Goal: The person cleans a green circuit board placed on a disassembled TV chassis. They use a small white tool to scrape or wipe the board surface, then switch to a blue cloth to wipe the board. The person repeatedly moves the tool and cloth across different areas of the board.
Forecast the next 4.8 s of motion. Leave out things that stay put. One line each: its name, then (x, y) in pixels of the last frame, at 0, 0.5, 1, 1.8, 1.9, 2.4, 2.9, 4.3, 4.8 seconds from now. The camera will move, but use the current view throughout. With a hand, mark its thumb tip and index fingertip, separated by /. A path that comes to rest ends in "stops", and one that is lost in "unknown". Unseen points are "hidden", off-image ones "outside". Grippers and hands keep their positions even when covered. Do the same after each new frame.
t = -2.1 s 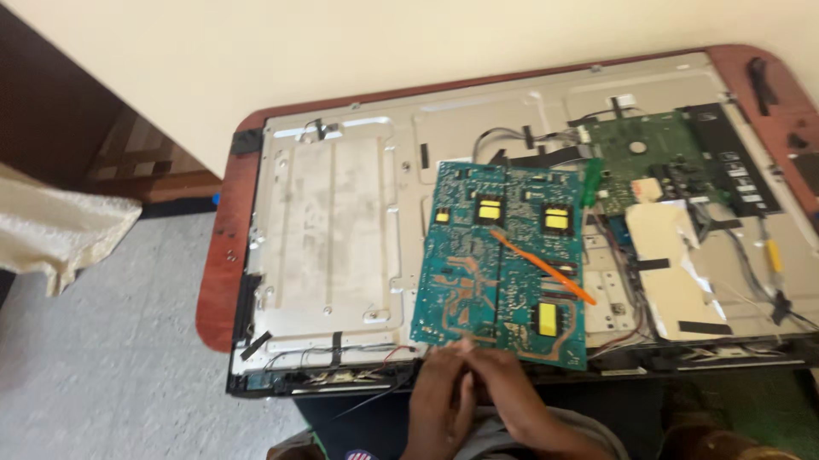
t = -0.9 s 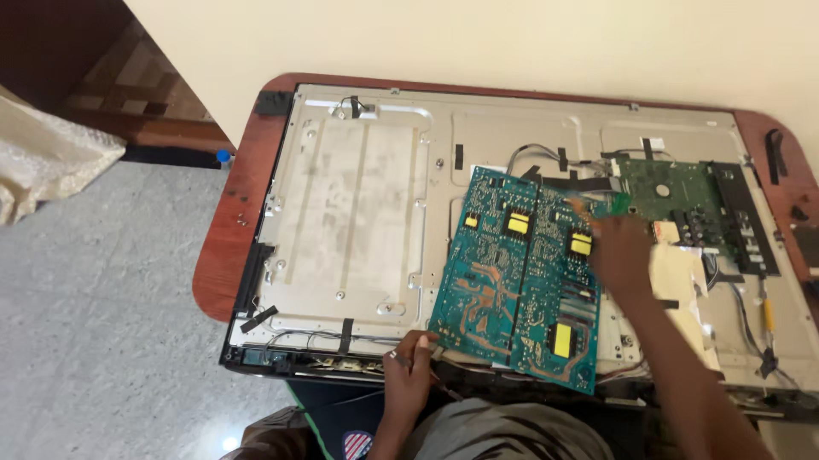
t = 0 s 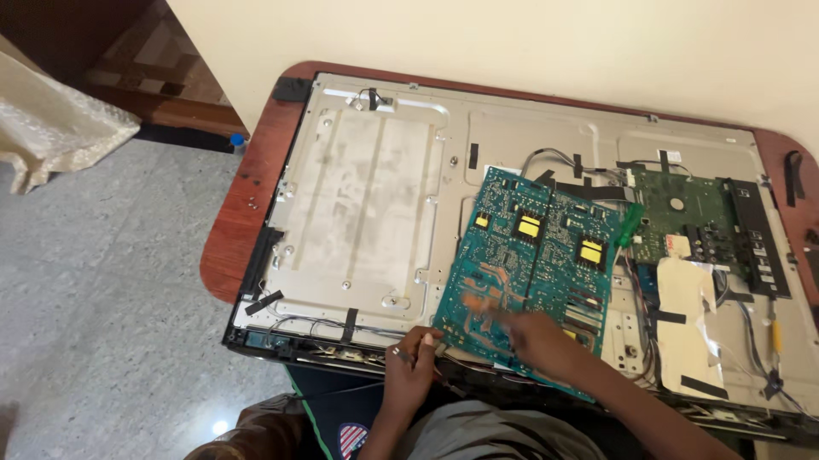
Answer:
orange toothbrush: (514, 319) (518, 298) (516, 289) (514, 301) (508, 309) (513, 320) (541, 305) (562, 302) (562, 302)
small white scraping tool: (412, 363) (412, 365) (411, 364) (406, 361) (402, 360) hidden hidden (479, 330) (488, 316)
left hand: (433, 336)/(444, 338) (432, 337)/(444, 339) (431, 338)/(442, 341) (426, 336)/(438, 338) (425, 335)/(436, 337) (433, 339)/(438, 338) (420, 329)/(444, 332) (493, 325)/(479, 315) (489, 332)/(467, 301)
right hand: (523, 348)/(489, 306) (508, 325)/(483, 293) (508, 314)/(484, 286) (516, 328)/(486, 310) (522, 333)/(482, 315) (511, 328)/(485, 320) (536, 314)/(523, 301) (500, 345)/(498, 316) (489, 321)/(493, 301)

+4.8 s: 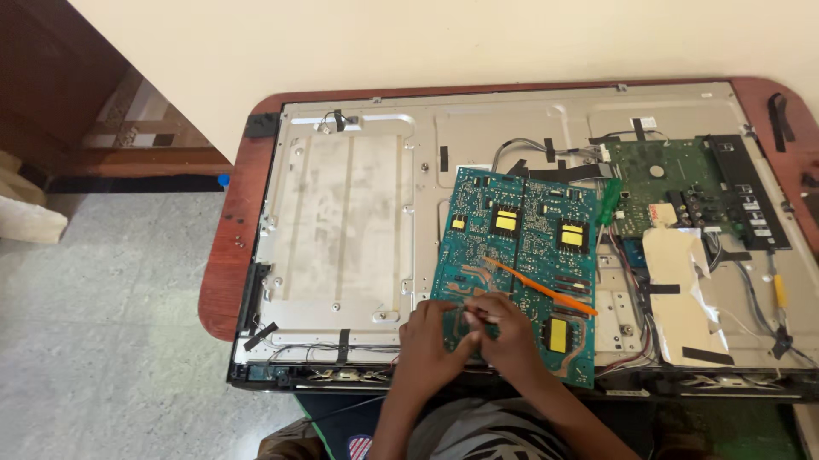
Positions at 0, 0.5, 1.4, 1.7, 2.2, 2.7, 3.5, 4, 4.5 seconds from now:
small white scraping tool: (468, 319) (473, 334) (475, 339) (472, 340) (472, 339) hidden hidden outside (641, 350)
blue cloth: hidden hidden hidden hidden outside outside (795, 296) (592, 427) (552, 357)
left hand: (470, 336)/(446, 307) (432, 316)/(426, 309) (435, 317)/(430, 313) (435, 317)/(431, 314) (436, 319)/(431, 315) (432, 327)/(426, 323) (553, 351)/(549, 317) (558, 409)/(533, 413) (496, 375)/(488, 341)
right hand: (471, 324)/(472, 304) (462, 334)/(467, 325) (459, 330)/(464, 328) (458, 334)/(463, 326) (462, 336)/(467, 333) (690, 291)/(722, 263) outside/(812, 310) (618, 438)/(624, 436) (684, 337)/(643, 313)

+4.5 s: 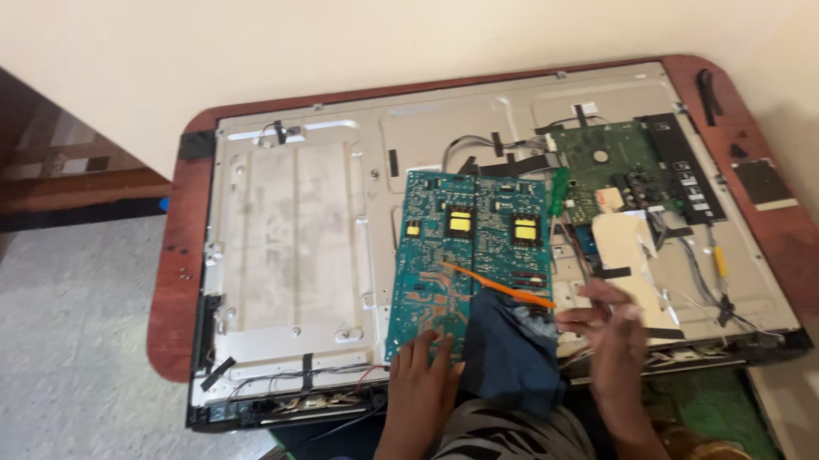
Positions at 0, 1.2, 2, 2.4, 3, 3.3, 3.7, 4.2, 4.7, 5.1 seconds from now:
small white scraping tool: (591, 326) (451, 325) (429, 351) (438, 348) (443, 321) (449, 321) (447, 324) (454, 305) (470, 365) (467, 358)
left hand: (459, 370)/(448, 337) (424, 347)/(384, 312) (421, 350)/(387, 310) (420, 349)/(388, 311) (424, 348)/(387, 311) (423, 346)/(387, 311) (421, 345)/(386, 310) (399, 334)/(390, 312) stops
right hand: (628, 309)/(590, 288) (438, 325)/(436, 321) (416, 349)/(419, 343) (420, 343)/(423, 337) (435, 319)/(432, 315) (439, 322)/(436, 319) (435, 323)/(433, 319) (442, 305)/(441, 294) (472, 388)/(464, 360) (491, 383)/(457, 351)

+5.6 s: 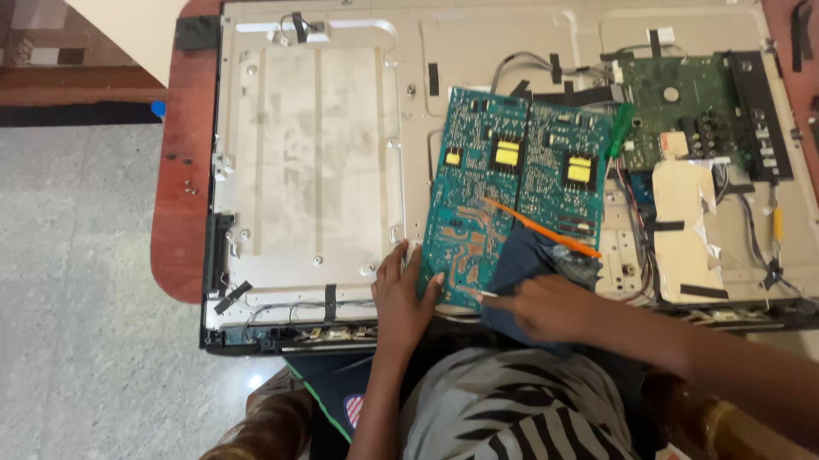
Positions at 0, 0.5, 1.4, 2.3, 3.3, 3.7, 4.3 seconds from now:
small white scraping tool: (493, 298) (493, 299) (465, 310) (475, 308) (474, 311) (460, 309) (468, 305)
left hand: (439, 280)/(416, 249) (432, 279)/(417, 252) (422, 273)/(420, 254) (429, 226)/(425, 250) stops
right hand: (524, 326)/(480, 299) (520, 316)/(485, 296) (499, 329)/(472, 312) (490, 324)/(468, 312) (493, 324)/(465, 311) (487, 323)/(456, 310) (489, 317)/(462, 308)

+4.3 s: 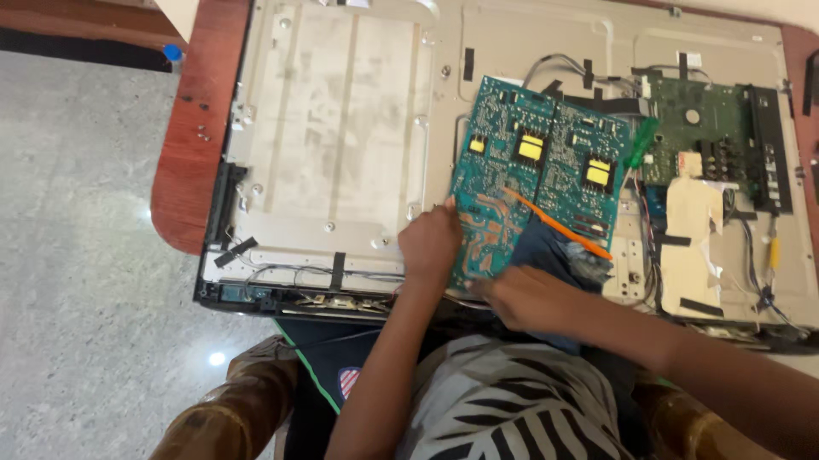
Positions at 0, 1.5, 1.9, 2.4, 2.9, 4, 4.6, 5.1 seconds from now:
orange toothbrush: (558, 227) (558, 227) (558, 227) (558, 227) (558, 227) (558, 227) (558, 227) (539, 233)
small white scraping tool: (484, 289) (491, 293) (488, 294) (492, 294) (484, 291) (476, 282) (471, 300) (375, 352)
left hand: (451, 201)/(445, 226) (452, 199)/(447, 225) (452, 199)/(447, 225) (452, 201)/(446, 225) (454, 197)/(448, 224) (450, 191)/(443, 218) (464, 279)/(466, 287) (353, 289)/(369, 297)
right hand: (505, 302)/(477, 291) (505, 303)/(477, 293) (502, 304)/(472, 292) (502, 305)/(473, 292) (500, 305)/(474, 293) (489, 297)/(464, 285) (487, 317)/(486, 272) (531, 249)/(536, 238)

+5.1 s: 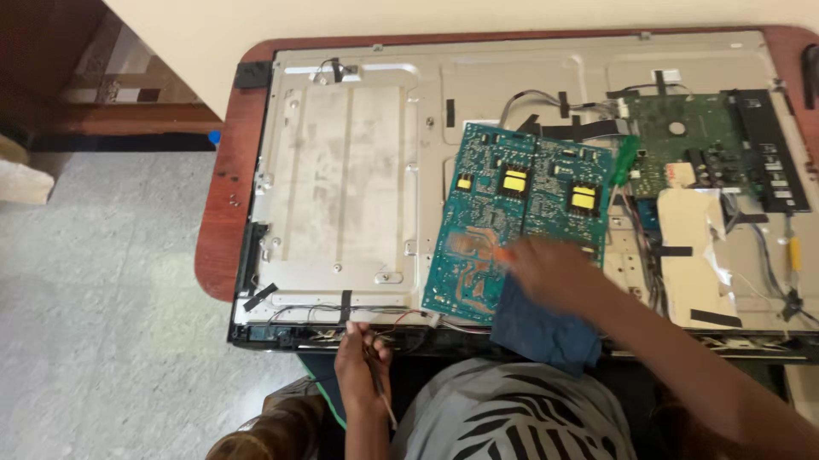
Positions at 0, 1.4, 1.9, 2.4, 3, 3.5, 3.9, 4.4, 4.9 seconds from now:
orange toothbrush: (512, 256) (488, 339) (509, 302) (481, 358) (567, 248) (572, 271) stops
small white scraping tool: (376, 381) hidden hidden hidden (423, 364) (444, 292) (444, 258) (447, 265) (444, 257)
left hand: (353, 324)/(368, 330) (416, 343)/(420, 343) (411, 339)/(420, 341) (403, 331)/(414, 333) (420, 363)/(427, 364) (444, 317)/(436, 283) (443, 283)/(438, 251) (436, 280)/(444, 260) (428, 284)/(442, 257)
right hand: (509, 272)/(514, 261) (504, 365)/(482, 345) (517, 340)/(503, 319) (494, 367)/(476, 351) (561, 269)/(561, 259) (508, 292)/(509, 274) (505, 296)/(499, 277) (500, 277)/(498, 245) (493, 276)/(491, 245)

